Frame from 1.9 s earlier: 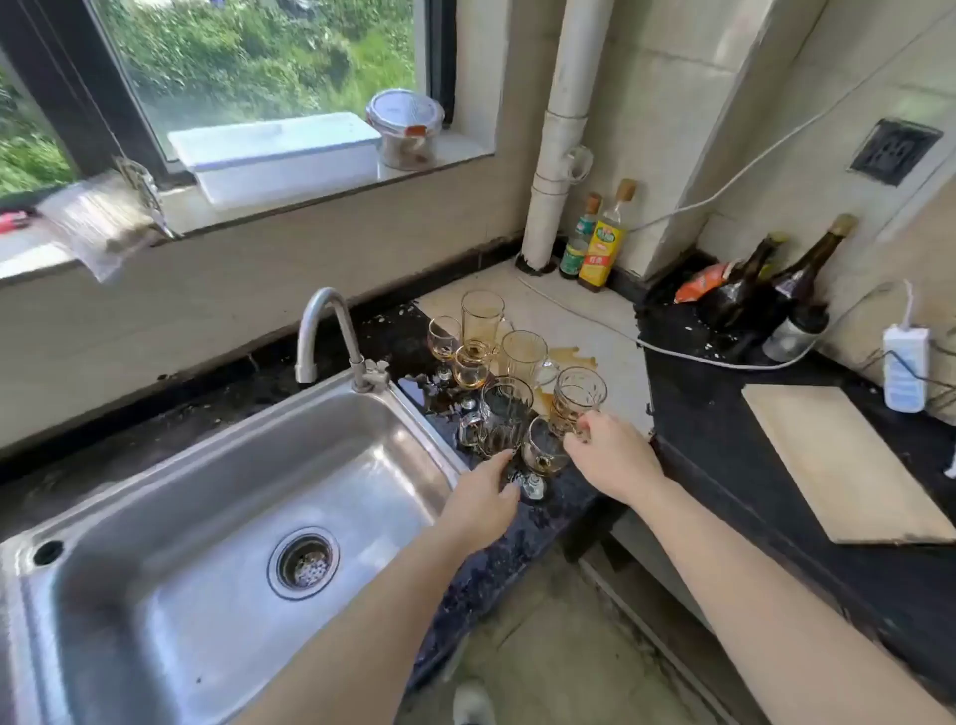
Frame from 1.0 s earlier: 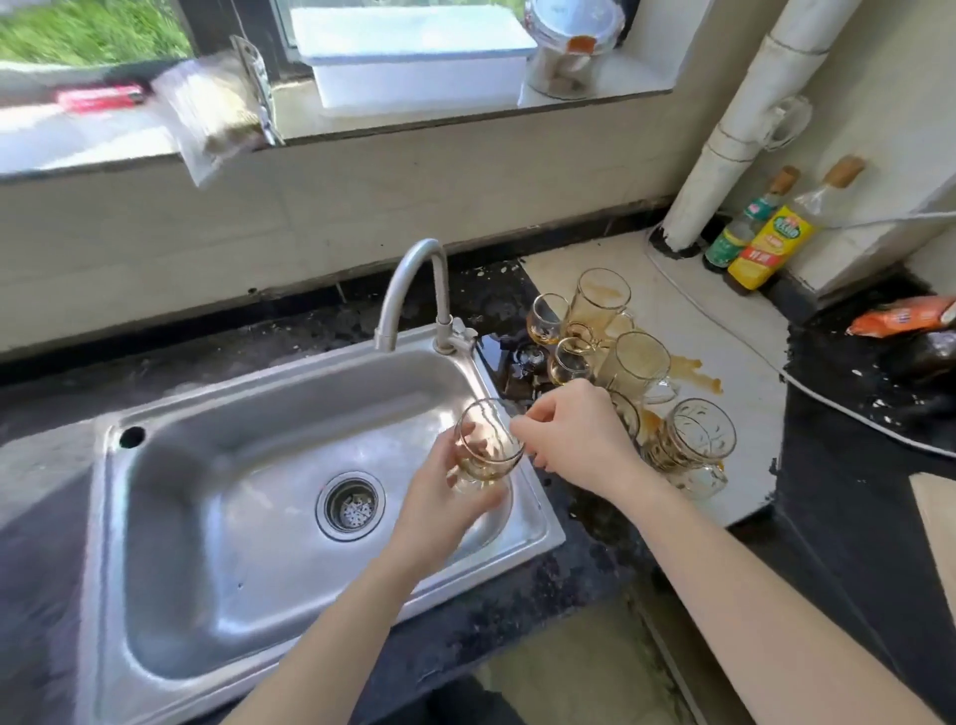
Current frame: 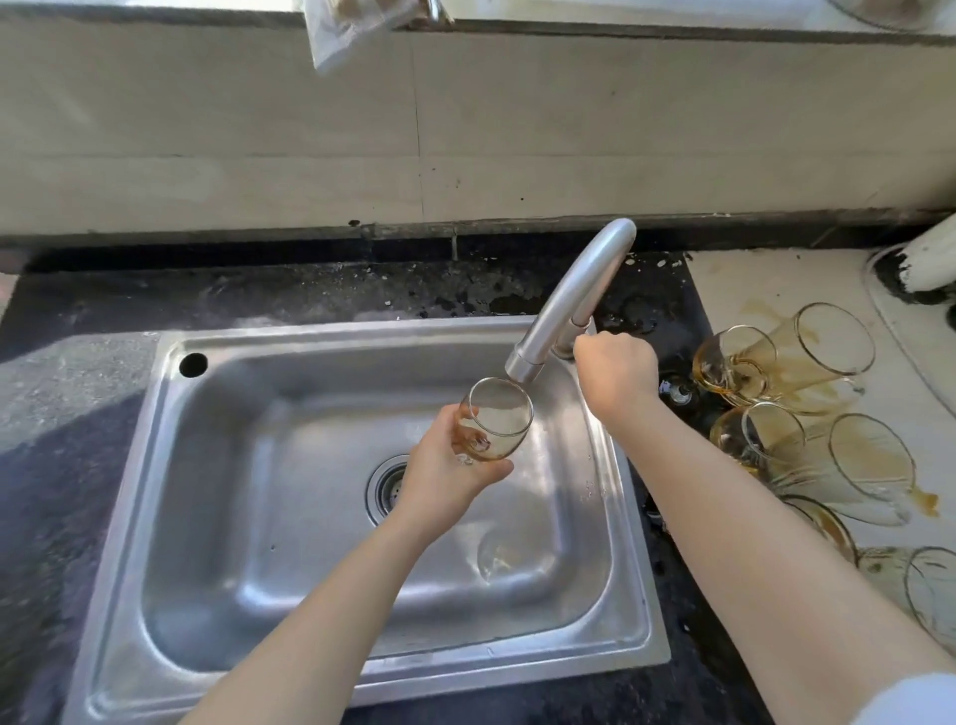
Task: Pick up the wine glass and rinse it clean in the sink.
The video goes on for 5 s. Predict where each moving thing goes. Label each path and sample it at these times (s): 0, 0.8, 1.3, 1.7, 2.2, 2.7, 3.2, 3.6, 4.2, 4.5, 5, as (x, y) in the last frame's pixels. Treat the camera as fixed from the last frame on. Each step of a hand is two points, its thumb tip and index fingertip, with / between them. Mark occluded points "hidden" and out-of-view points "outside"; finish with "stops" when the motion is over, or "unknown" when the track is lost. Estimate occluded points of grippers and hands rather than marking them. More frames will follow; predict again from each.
clear stemmed wine glass: (491, 422) (475, 424) (475, 429) (489, 429) (472, 456) (471, 424) (470, 420) (486, 421) (514, 431) (530, 445) (496, 428)
left hand: (513, 467)/(485, 421) (502, 469)/(474, 421) (492, 482)/(488, 434) (492, 475)/(501, 465) (483, 507)/(489, 504) (469, 463)/(481, 480) (466, 449)/(491, 466) (470, 455)/(484, 477) (517, 380)/(524, 402) (548, 364)/(527, 380) (482, 434)/(486, 444)
right hand: (609, 359)/(592, 352) (554, 375)/(552, 367) (452, 444)/(484, 388) (469, 447)/(502, 391) (452, 444)/(482, 423) (468, 364)/(485, 383) (458, 366)/(489, 380) (499, 365)/(506, 374) (532, 396)/(519, 430) (531, 402)/(509, 424) (522, 373)/(525, 392)

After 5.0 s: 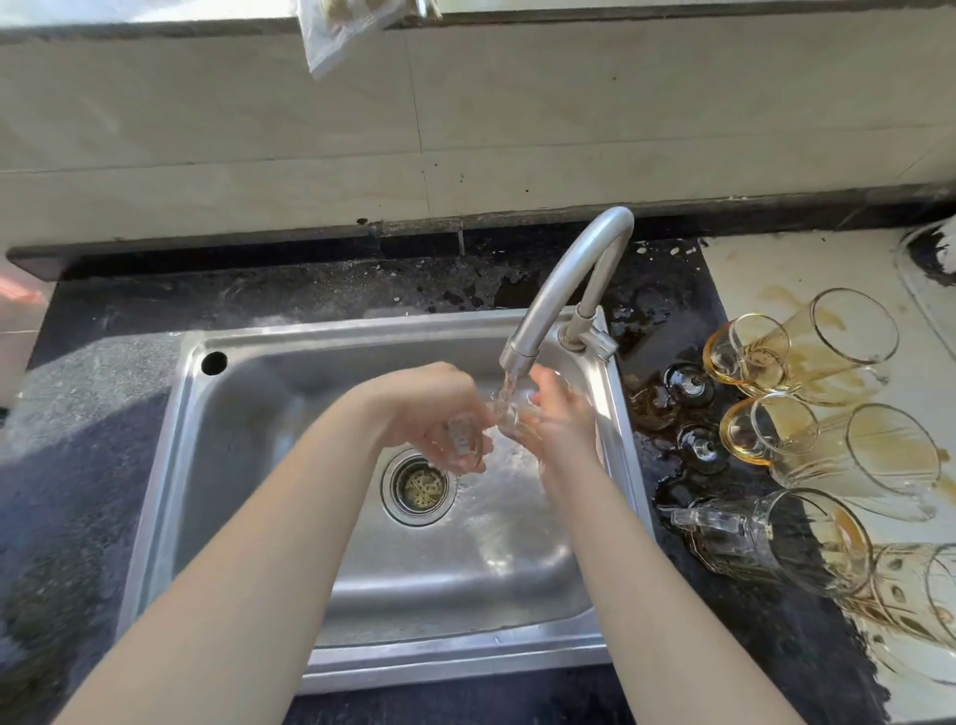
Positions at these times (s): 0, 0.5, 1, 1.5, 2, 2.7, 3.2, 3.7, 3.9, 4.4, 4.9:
clear stemmed wine glass: (500, 422) (494, 400) (468, 415) (483, 429) (488, 425) (510, 431) (499, 408) (526, 427) (537, 424) (506, 416) (508, 420)
left hand: (485, 427)/(488, 437) (493, 422)/(501, 442) (465, 413)/(466, 466) (465, 428)/(471, 487) (489, 469)/(495, 473) (530, 474)/(543, 490) (486, 449)/(493, 442) (539, 369)/(525, 385) (544, 344)/(520, 392) (481, 450)/(471, 459) (497, 463)/(482, 463)
right hand: (527, 366)/(531, 385) (503, 349)/(506, 366) (472, 358)/(494, 379) (492, 359)/(508, 392) (522, 369)/(487, 376) (482, 449)/(510, 386) (507, 371)/(515, 386) (537, 398)/(501, 445) (536, 393)/(497, 438) (532, 374)/(534, 416) (613, 328)/(612, 350)

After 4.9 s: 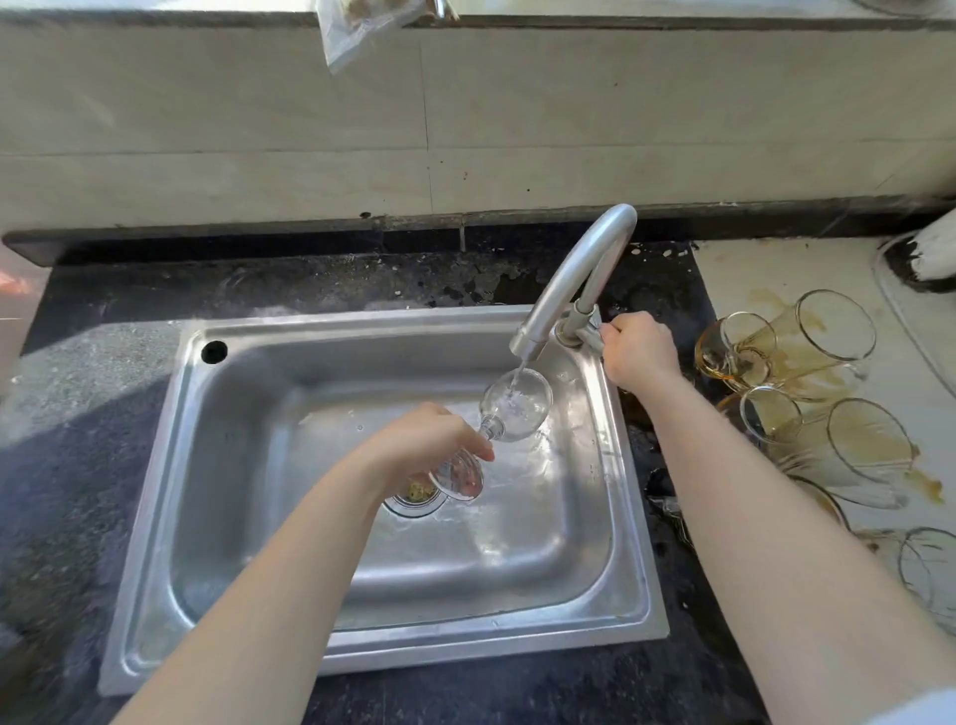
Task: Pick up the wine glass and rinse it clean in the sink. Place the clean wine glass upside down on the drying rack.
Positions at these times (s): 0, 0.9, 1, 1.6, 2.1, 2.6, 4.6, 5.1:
clear stemmed wine glass: (509, 410) (494, 617) (496, 646) hidden hidden hidden hidden hidden
left hand: (499, 451)/(483, 451) (505, 517)/(489, 553) (499, 490)/(481, 531) outside unknown
right hand: (610, 325)/(608, 346) (496, 573)/(507, 494) (494, 590)/(519, 508) outside unknown

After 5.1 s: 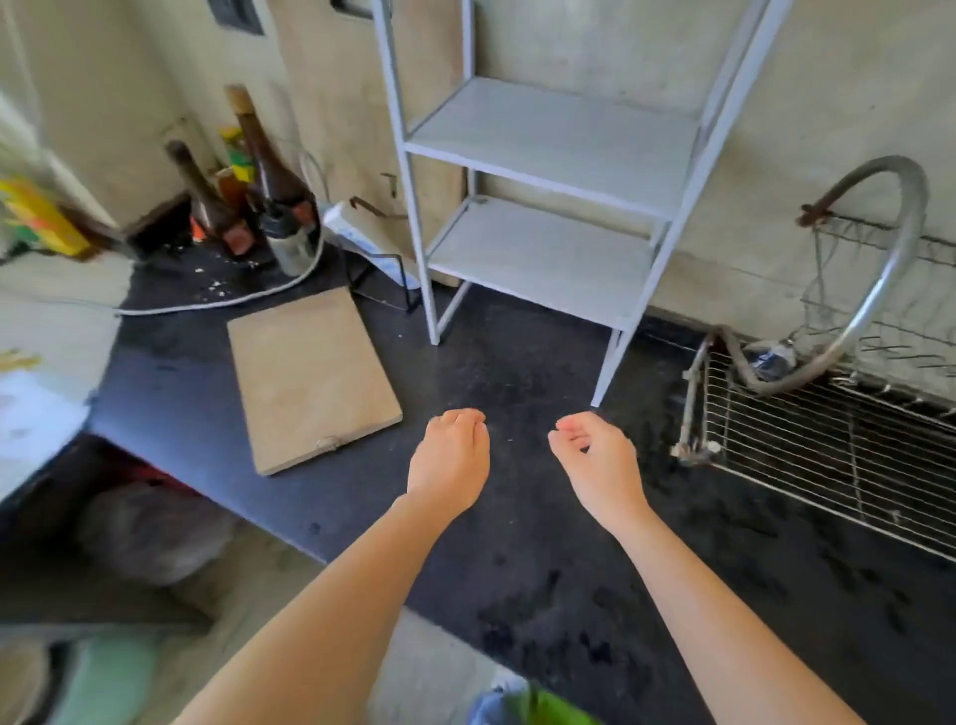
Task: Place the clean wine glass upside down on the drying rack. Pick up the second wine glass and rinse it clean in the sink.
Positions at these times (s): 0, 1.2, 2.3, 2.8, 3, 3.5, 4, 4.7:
left hand: (473, 420)/(481, 422) outside outside outside outside outside outside outside
right hand: (554, 431)/(554, 427) outside outside outside outside outside outside outside

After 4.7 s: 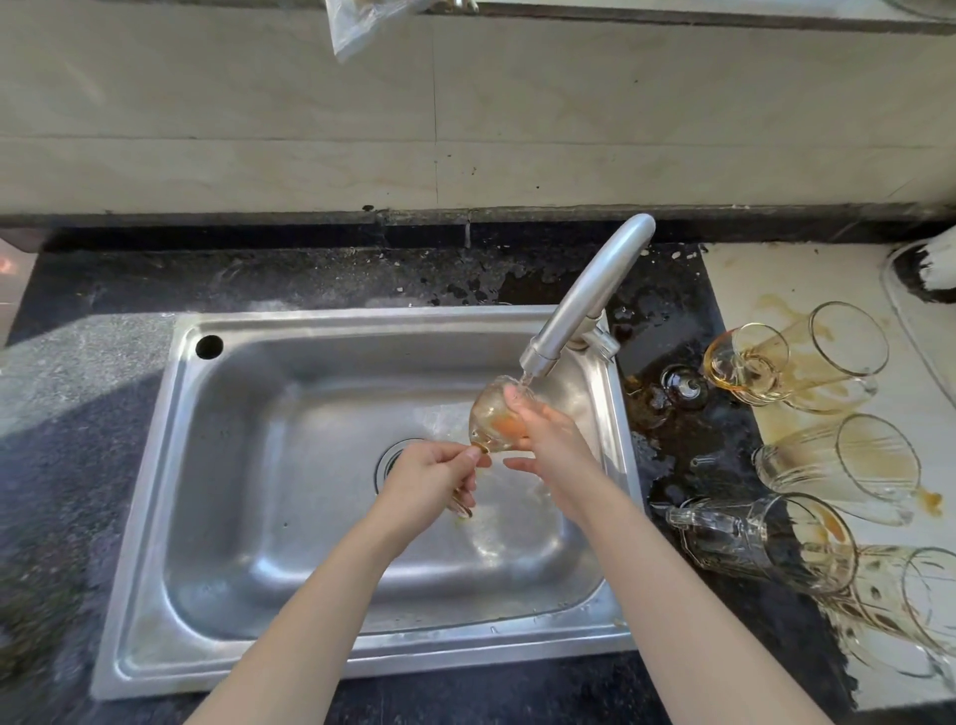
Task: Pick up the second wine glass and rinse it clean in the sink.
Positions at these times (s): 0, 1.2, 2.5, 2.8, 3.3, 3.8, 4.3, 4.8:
small clear stemmed wine glass: (497, 420) (511, 412) (493, 400) (498, 408) (490, 406) (525, 430) (552, 432) (514, 409)
left hand: (473, 452)/(490, 469) (511, 446)/(518, 447) (497, 425)/(480, 446) (488, 427)/(495, 459) (480, 421)/(489, 444) (531, 361)/(529, 391) (551, 339)/(536, 371) (481, 421)/(486, 435)
right hand: (504, 387)/(497, 401) (495, 438)/(516, 379) (501, 353)/(511, 376) (492, 342)/(511, 367) (491, 366)/(496, 368) (530, 408)/(513, 420) (537, 409)/(535, 428) (538, 358)/(523, 380)

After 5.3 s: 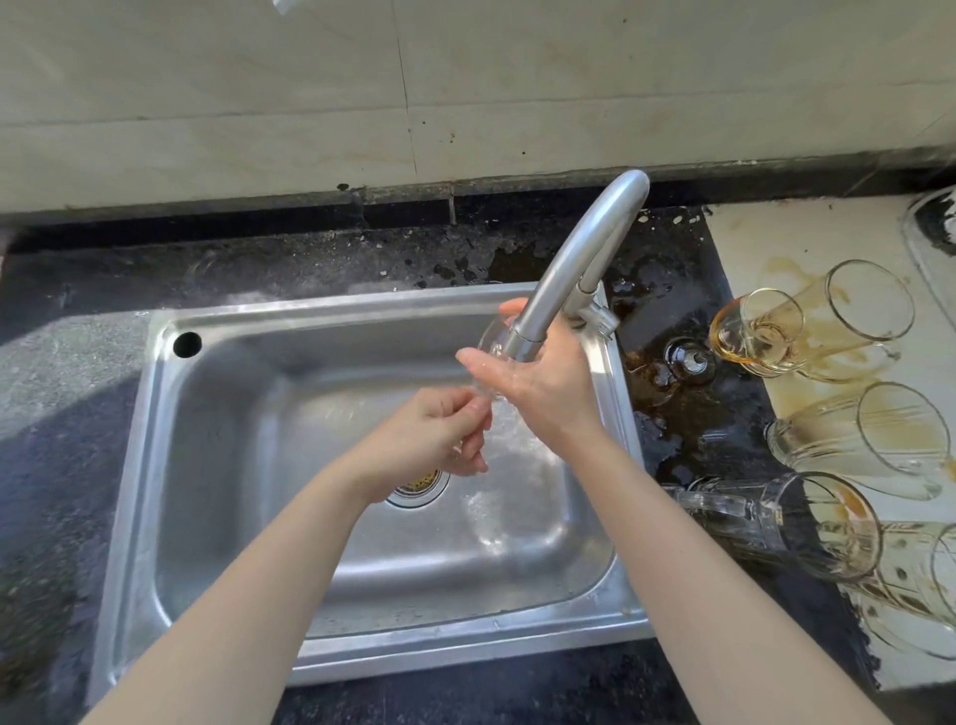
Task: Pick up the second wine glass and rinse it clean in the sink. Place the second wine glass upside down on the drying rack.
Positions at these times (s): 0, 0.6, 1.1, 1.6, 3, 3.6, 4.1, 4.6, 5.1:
small clear stemmed wine glass: (494, 356) (495, 383) (538, 416) (504, 406) (498, 420) (562, 508) outside hidden hidden
left hand: (491, 400)/(484, 433) (479, 394)/(492, 418) (575, 329)/(541, 382) (508, 418)/(500, 433) (464, 446)/(468, 449) (571, 485)/(556, 503) outside unknown
right hand: (461, 348)/(496, 319) (497, 321)/(491, 350) (545, 387)/(528, 396) (521, 347)/(503, 360) (580, 353)/(561, 309) (523, 527)/(547, 446) outside unknown

